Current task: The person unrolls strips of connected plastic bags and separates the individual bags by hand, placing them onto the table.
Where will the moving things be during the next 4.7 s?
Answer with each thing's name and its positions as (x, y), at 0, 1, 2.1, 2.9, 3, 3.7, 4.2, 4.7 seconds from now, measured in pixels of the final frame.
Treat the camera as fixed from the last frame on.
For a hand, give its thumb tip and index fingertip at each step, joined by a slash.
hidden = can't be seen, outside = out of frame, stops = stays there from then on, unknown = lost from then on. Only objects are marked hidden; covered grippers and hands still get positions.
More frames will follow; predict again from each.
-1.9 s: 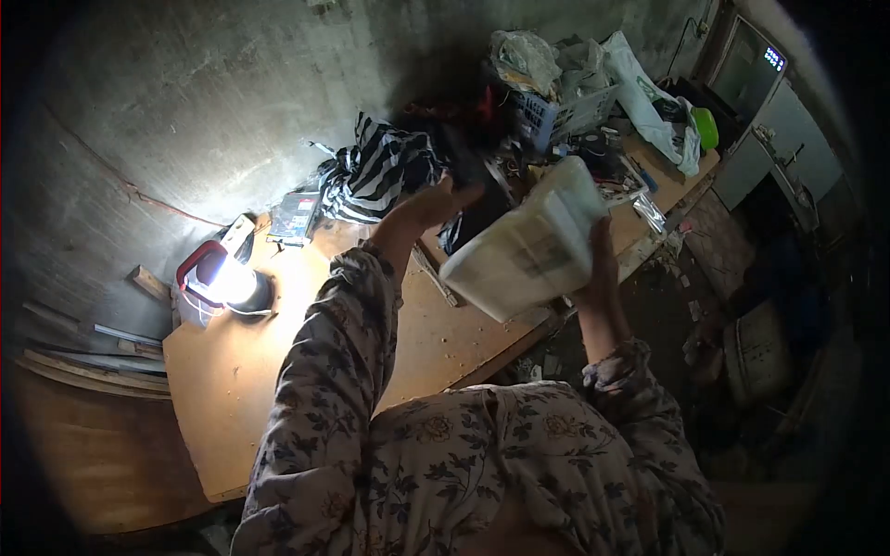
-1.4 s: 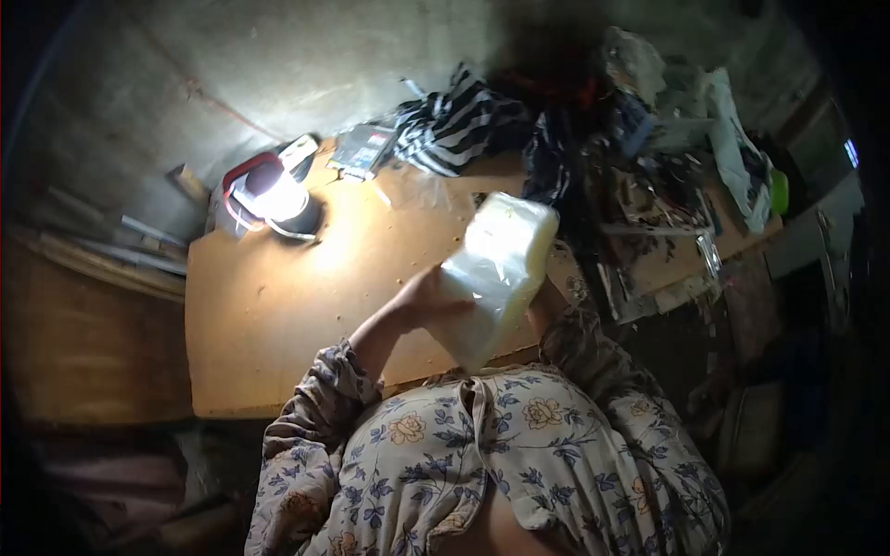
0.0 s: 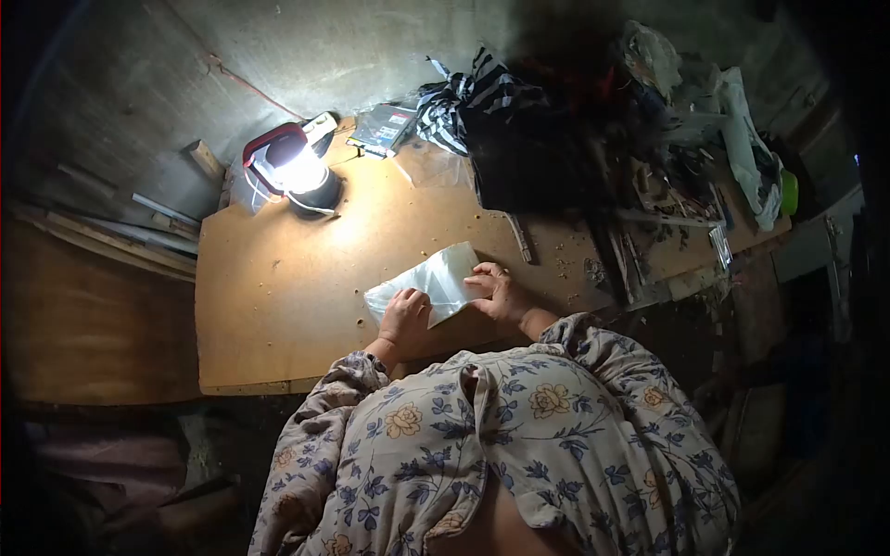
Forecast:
folded roll of clear plastic bags: (428, 286) (425, 293) (441, 277) (447, 279) (445, 280) (475, 301) (494, 321) (531, 232)
clear plastic wrapper: (428, 286) (424, 292) (440, 276) (446, 279) (450, 279) (502, 246) (596, 183) (709, 183)
left hand: (432, 309)/(429, 305) (444, 297)/(439, 298) (410, 296)/(413, 289) (398, 297)/(405, 290) (372, 298)/(377, 292) (502, 315)/(491, 270) (493, 328)/(497, 301) (510, 260)/(508, 229)
right hand: (474, 303)/(468, 284) (450, 281)/(452, 278) (475, 286)/(473, 278) (508, 281)/(509, 274) (533, 264)/(534, 263) (525, 214)/(525, 212) (693, 210)/(694, 210) (666, 213)/(672, 195)

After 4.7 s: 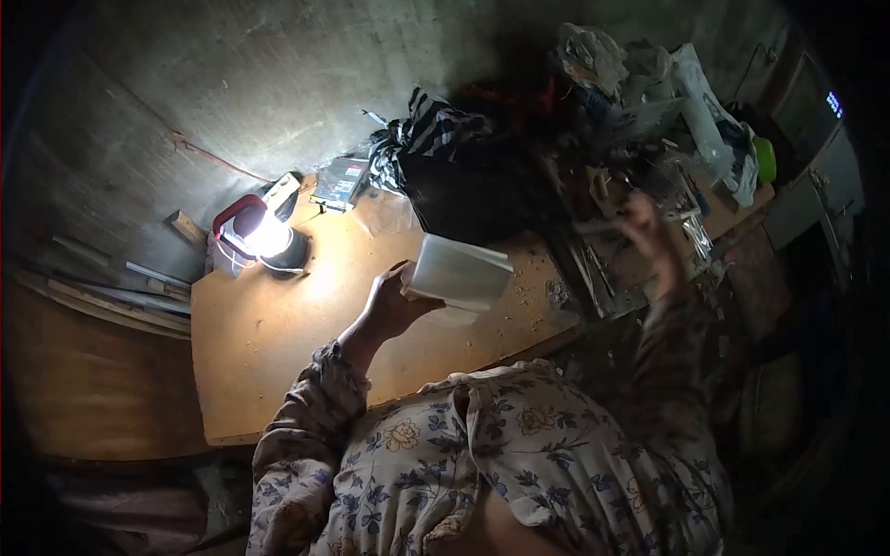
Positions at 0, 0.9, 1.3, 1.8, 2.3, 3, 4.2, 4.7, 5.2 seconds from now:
folded roll of clear plastic bags: (459, 275) (426, 308) (429, 304) (426, 311) (427, 319) (384, 302) (467, 309) (453, 308) (476, 290)
loose length of clear plastic bags: hidden hidden hidden hidden hidden hidden (376, 335) (330, 370) (317, 348)
left hand: (442, 306)/(435, 277) (381, 338)/(402, 326) (389, 333)/(400, 326) (398, 329)/(400, 321) (345, 340)/(349, 327) (325, 278)/(329, 252) (380, 319)/(382, 310) (318, 364)/(321, 363) (298, 361)/(302, 361)
right hand: (619, 221)/(625, 199) (403, 361)/(403, 334) (408, 351)/(405, 326) (417, 313)/(417, 303) (536, 279)/(535, 261) (374, 298)/(366, 273) (531, 281)/(533, 280) (397, 345)/(402, 323) (399, 322)/(400, 305)

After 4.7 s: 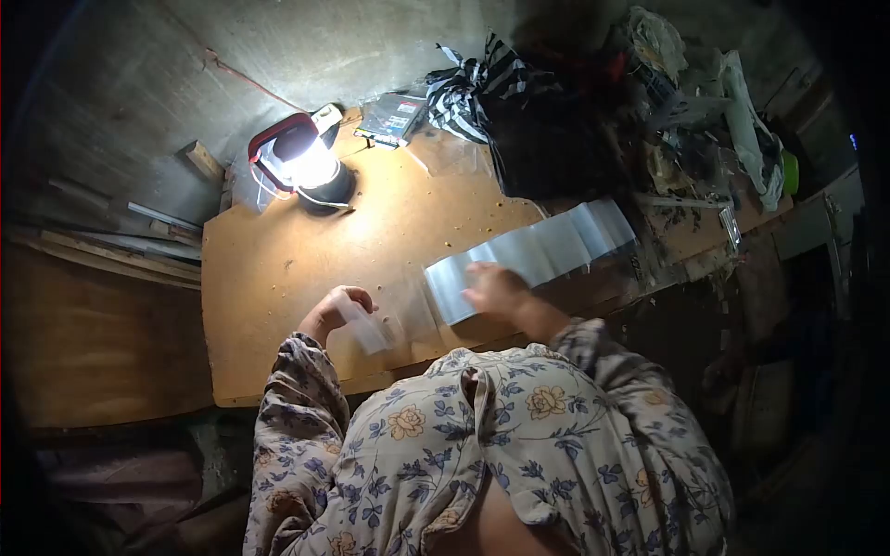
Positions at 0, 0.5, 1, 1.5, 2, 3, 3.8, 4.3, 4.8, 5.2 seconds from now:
folded roll of clear plastic bags: (531, 256) (550, 241) (577, 199) (579, 226) (579, 230) (570, 235) (603, 231) (638, 207) (657, 187) (602, 230)
loose length of clear plastic bags: (378, 320) (368, 292) (269, 314) (383, 283) (368, 289) (261, 311) (366, 290) (387, 281) (283, 291) (292, 296)
small green and white label: hidden hidden (643, 146) hidden hidden hidden hidden (616, 199) (707, 160) (677, 184)
left hand: (364, 312)/(369, 311) (343, 308)/(348, 307) (202, 308)/(201, 313) (358, 274)/(355, 256) (469, 268)/(455, 263) (206, 296)/(209, 285) (437, 262)/(432, 260) (487, 266)/(467, 258) (218, 285)/(218, 270) (235, 283)/(237, 269)
right hand: (467, 292)/(472, 268) (463, 268)/(464, 250) (690, 156)/(686, 130) (538, 221)/(540, 208) (496, 250)/(505, 238) (631, 204)/(635, 186) (542, 228)/(544, 218) (658, 200)/(654, 188) (747, 178)/(740, 163) (626, 203)/(630, 181)

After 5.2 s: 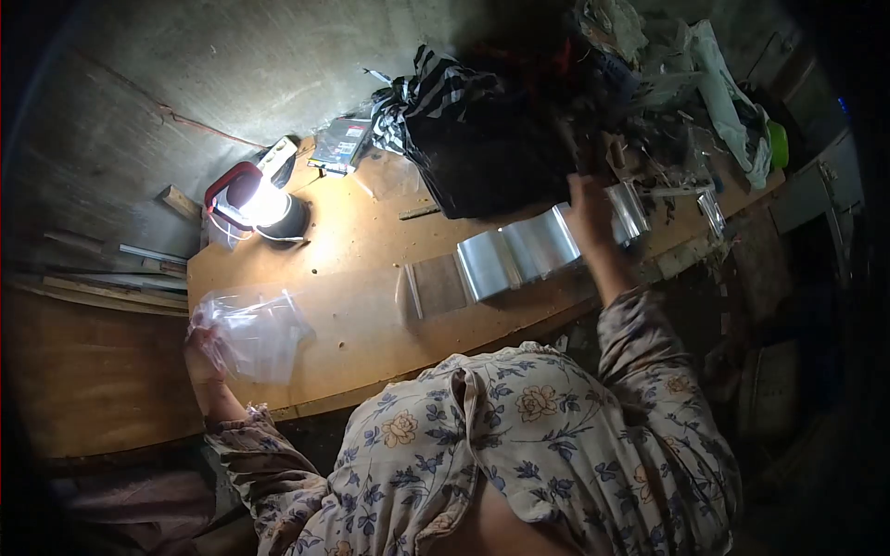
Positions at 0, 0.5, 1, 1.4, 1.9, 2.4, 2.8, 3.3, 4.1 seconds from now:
folded roll of clear plastic bags: (545, 242) (548, 243) (538, 251) (516, 215) (536, 242) (537, 248) (519, 227) (577, 204) (568, 237)
loose length of clear plastic bags: (253, 334) (351, 309) (414, 294) (413, 285) (227, 347) (256, 345) (218, 337) (166, 357) (366, 299)
small green and white label: (628, 181) (599, 209) (566, 236) hidden hidden hidden hidden hidden hidden
left hand: (204, 328)/(206, 315) (397, 284)/(387, 271) (460, 260)/(471, 258) (383, 266)/(388, 267) (188, 345)/(196, 328) (202, 343)/(213, 329) (172, 340)/(180, 328) (153, 339)/(159, 331) (388, 266)/(400, 276)
right hand: (571, 209)/(573, 185) (481, 266)/(488, 248) (477, 263)/(474, 249) (535, 197)/(523, 178) (626, 194)/(629, 178) (446, 289)/(451, 261) (532, 192)/(533, 178) (670, 159)/(671, 140) (409, 286)/(410, 285)

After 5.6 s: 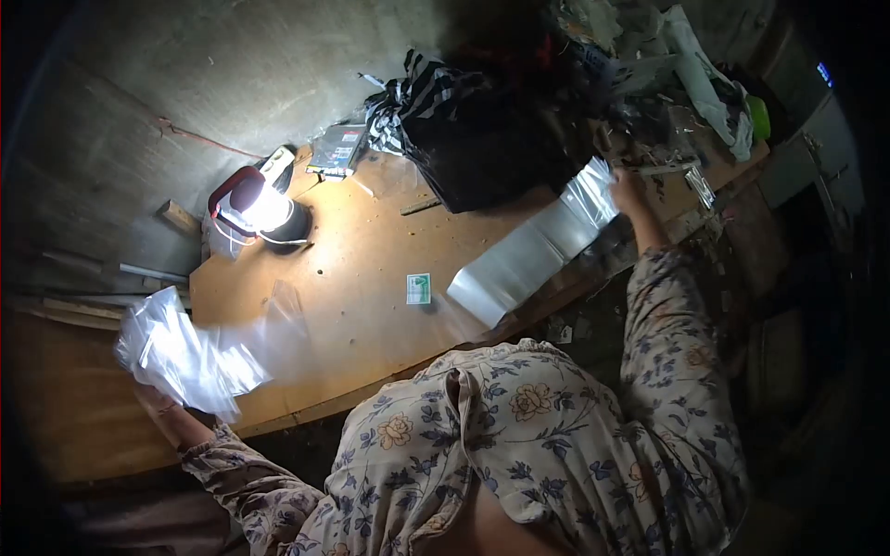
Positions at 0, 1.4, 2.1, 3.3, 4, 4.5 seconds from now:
folded roll of clear plastic bags: (540, 247) (539, 235) (563, 211) (604, 123) (566, 197) (566, 200)
loose length of clear plastic bags: (195, 359) (430, 295) (234, 333) (187, 346) (292, 302) (388, 278)
left hand: (142, 368)/(150, 354) (467, 274)/(475, 280) (195, 336)/(192, 331) (151, 347)/(154, 330) (277, 309)/(278, 288) (428, 255)/(432, 270)
right hand: (613, 182)/(614, 170) (483, 265)/(475, 254) (640, 178)/(638, 154) (680, 61)/(674, 51) (476, 243)/(490, 226) (428, 276)/(430, 272)

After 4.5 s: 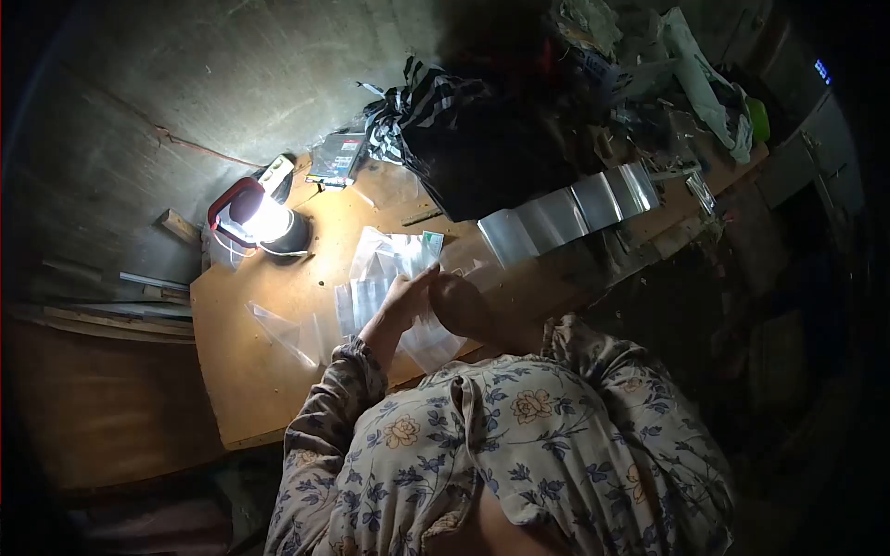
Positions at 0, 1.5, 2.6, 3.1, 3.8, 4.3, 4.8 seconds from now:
folded roll of clear plastic bags: (570, 213) (546, 252) (538, 239) (552, 224) (565, 223) (571, 219) (571, 219)
loose length of clear plastic bags: (389, 292) (205, 390) (383, 313) (383, 314) (247, 349) (293, 330) (398, 287)
left hand: (429, 268)/(433, 283) (174, 379)/(178, 367) (435, 299)/(439, 313) (421, 301)/(424, 306) (192, 340)/(197, 345) (249, 324)/(258, 329) (457, 261)/(459, 281)
right hand: (430, 291)/(432, 286) (539, 241)/(553, 223) (454, 286)/(455, 274) (478, 243)/(480, 242) (643, 172)/(648, 158) (456, 287)/(467, 266) (457, 288)/(454, 272)

